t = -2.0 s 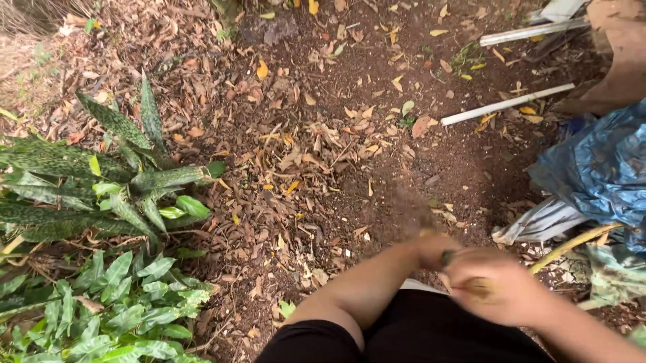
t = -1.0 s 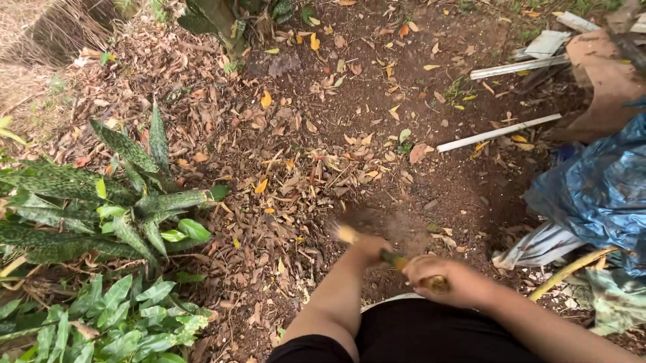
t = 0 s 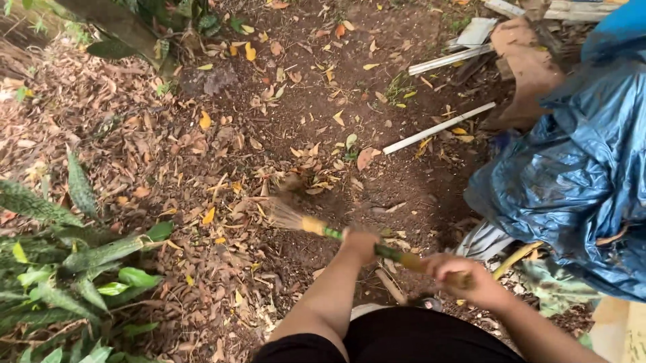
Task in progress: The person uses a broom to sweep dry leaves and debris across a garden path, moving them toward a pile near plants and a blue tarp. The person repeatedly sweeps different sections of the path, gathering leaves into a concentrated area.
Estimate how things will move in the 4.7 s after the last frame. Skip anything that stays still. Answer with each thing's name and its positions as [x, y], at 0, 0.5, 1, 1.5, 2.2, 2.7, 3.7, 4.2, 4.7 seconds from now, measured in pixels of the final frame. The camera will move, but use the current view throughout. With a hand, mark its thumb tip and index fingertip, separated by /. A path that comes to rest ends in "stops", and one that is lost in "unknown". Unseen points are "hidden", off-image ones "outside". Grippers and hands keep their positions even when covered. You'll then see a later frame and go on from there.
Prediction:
stick broom with green and yellow handle: [376, 248] [466, 231] [452, 180] [373, 170] [374, 124] [377, 80] [387, 124] [474, 169] [419, 139]
long white plastic strip: [439, 128] [439, 128] [439, 128] [439, 128] [439, 128] [439, 128] [439, 128] [439, 128] [435, 65]
heap of dry leaves: [247, 207] [288, 184] [290, 158] [264, 154] [254, 134] [262, 129] stops
left hand: [388, 252]/[376, 262] [468, 239]/[465, 244] [452, 189]/[446, 195] [379, 181]/[379, 182] [379, 141]/[377, 143] [381, 101]/[378, 103] [383, 135]/[390, 133] [363, 135]/[369, 126] [369, 139]/[374, 131]
right hand: [435, 289]/[438, 286] [491, 258]/[498, 256] [530, 216]/[537, 208] [440, 189]/[440, 180] [394, 136]/[396, 128] [406, 97]/[401, 80] [390, 117]/[399, 118] [457, 204]/[464, 207] [420, 167]/[423, 164]

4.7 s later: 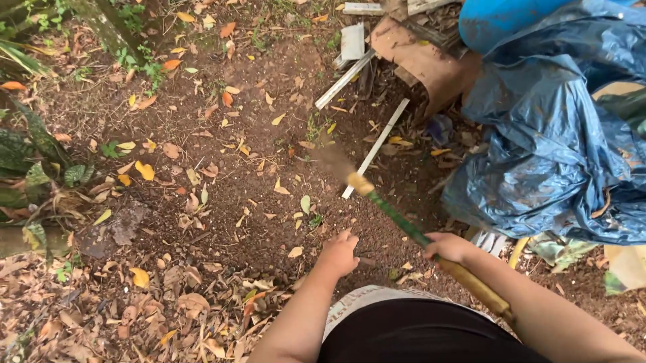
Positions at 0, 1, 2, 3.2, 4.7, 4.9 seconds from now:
stick broom with green and yellow handle: [402, 222] [430, 241] [423, 174] [391, 227] [432, 69] [450, 70]
long white plastic strip: [376, 147] [400, 145] [406, 145] [391, 150] stops
left hand: [360, 261]/[355, 242] [347, 275]/[342, 258] [306, 284]/[302, 267] [302, 253]/[294, 233] [308, 277]/[302, 255] [307, 278]/[300, 256]
right hand: [425, 258]/[421, 244] [458, 277]/[456, 271] [425, 213]/[434, 201] [446, 283]/[426, 246] [439, 180]/[435, 135] [454, 178]/[456, 155]

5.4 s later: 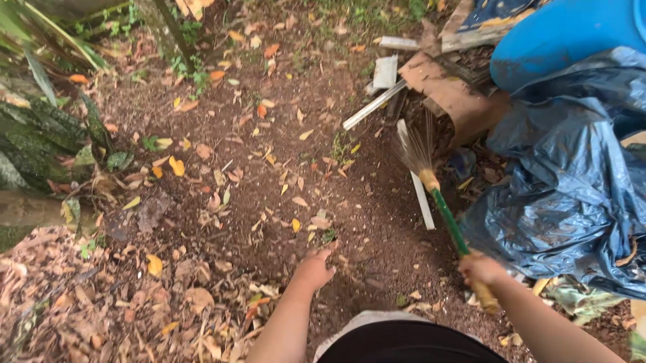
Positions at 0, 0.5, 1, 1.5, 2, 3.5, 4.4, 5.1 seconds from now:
stick broom with green and yellow handle: [448, 219] [390, 251] [375, 206] [372, 225] [333, 282] [349, 293] [335, 266] [360, 169]
heap of dry leaves: [234, 308] [234, 308] [234, 308] [234, 308] [231, 316] [221, 336] stops
left hand: [333, 271]/[328, 253] [318, 278]/[311, 264] [316, 273]/[309, 260] [315, 255]/[307, 242] [346, 296]/[344, 266] [370, 306]/[368, 301] [353, 271]/[351, 270] [377, 178]/[375, 186]
right hand: [461, 275]/[462, 272] [449, 301]/[433, 268] [390, 253]/[384, 242] [409, 273]/[406, 241] [392, 302]/[368, 278] [362, 315]/[365, 315] [354, 266]/[354, 273] [385, 153]/[387, 154]

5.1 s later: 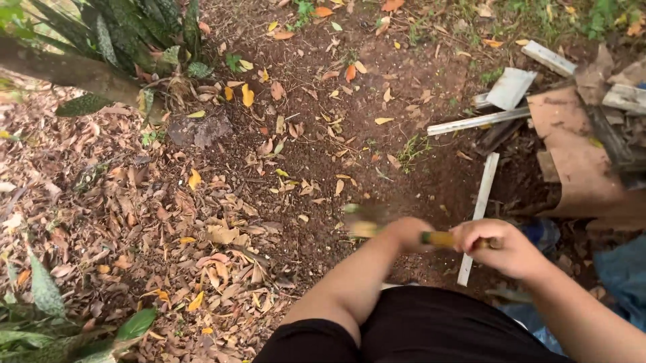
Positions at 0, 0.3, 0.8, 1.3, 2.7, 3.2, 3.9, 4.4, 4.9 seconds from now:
stick broom with green and yellow handle: [420, 237] [363, 215] [361, 179] [345, 123] [281, 110] [231, 121] [336, 96] [432, 25] [414, 24]
heap of dry leaves: [227, 264] [220, 251] [212, 251] [212, 251] [212, 251] [197, 234] [211, 272] stops
left hand: [434, 246]/[426, 253] [393, 227]/[389, 225] [379, 193]/[377, 195] [360, 142]/[358, 142] [304, 132]/[300, 129] [265, 135]/[258, 140] [353, 117]/[347, 120] [439, 56]/[436, 56] [440, 40]/[432, 47]
right hand: [459, 254]/[462, 259] [456, 232]/[454, 228] [386, 177]/[387, 179] [364, 154]/[355, 152] [300, 129]/[294, 122] [284, 91]/[277, 84] [371, 76]/[371, 74] [450, 17]/[453, 15] outside

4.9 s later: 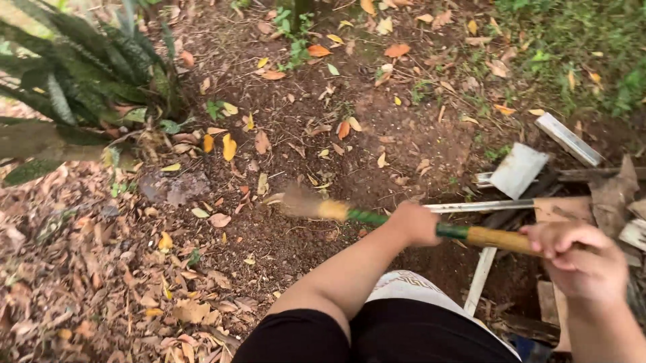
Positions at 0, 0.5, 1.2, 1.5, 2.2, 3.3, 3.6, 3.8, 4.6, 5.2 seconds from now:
stick broom with green and yellow handle: [404, 225] [360, 220] [353, 135] [336, 104] [339, 82] [343, 80] [303, 62] [294, 74] [251, 108] [240, 130]
left hand: [437, 237]/[427, 232] [378, 224]/[374, 226] [367, 148]/[363, 149] [367, 104]/[354, 113] [363, 81]/[356, 91] [370, 83]/[359, 95] [332, 68]/[327, 76] [317, 90]/[317, 88] [281, 122]/[279, 120] [275, 114]/[277, 117]
right hand: [551, 261]/[554, 254] [442, 230]/[440, 218] [376, 145]/[374, 141] [441, 88]/[444, 93] [454, 48]/[453, 55] [398, 42]/[400, 42] [388, 12]/[385, 10] [350, 80]/[347, 79] [281, 120]/[287, 118] [303, 116]/[289, 105]

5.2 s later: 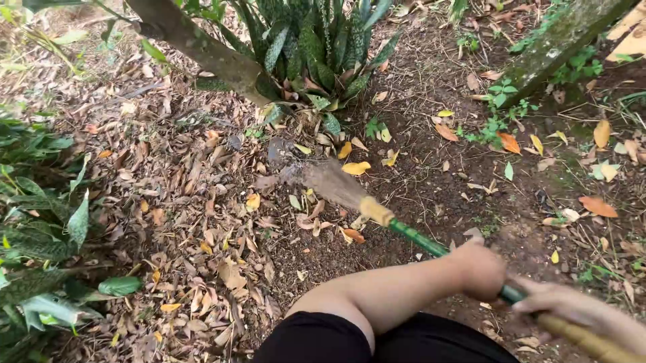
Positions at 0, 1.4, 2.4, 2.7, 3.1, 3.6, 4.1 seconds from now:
stick broom with green and yellow handle: [429, 245] [358, 227] [422, 232] [369, 256] [412, 231] [371, 253] [425, 231]
left hand: [492, 286]/[487, 285] [283, 228]/[273, 204] [268, 252]/[256, 229] [276, 251]/[267, 230] [279, 252]/[271, 229] [279, 258]/[269, 236] [273, 240]/[264, 218]
right hand: [517, 308]/[498, 262] [393, 262]/[381, 233] [451, 281]/[443, 258] [411, 290]/[398, 279] [455, 283]/[441, 261] [411, 281]/[409, 278] [454, 276]/[447, 251]

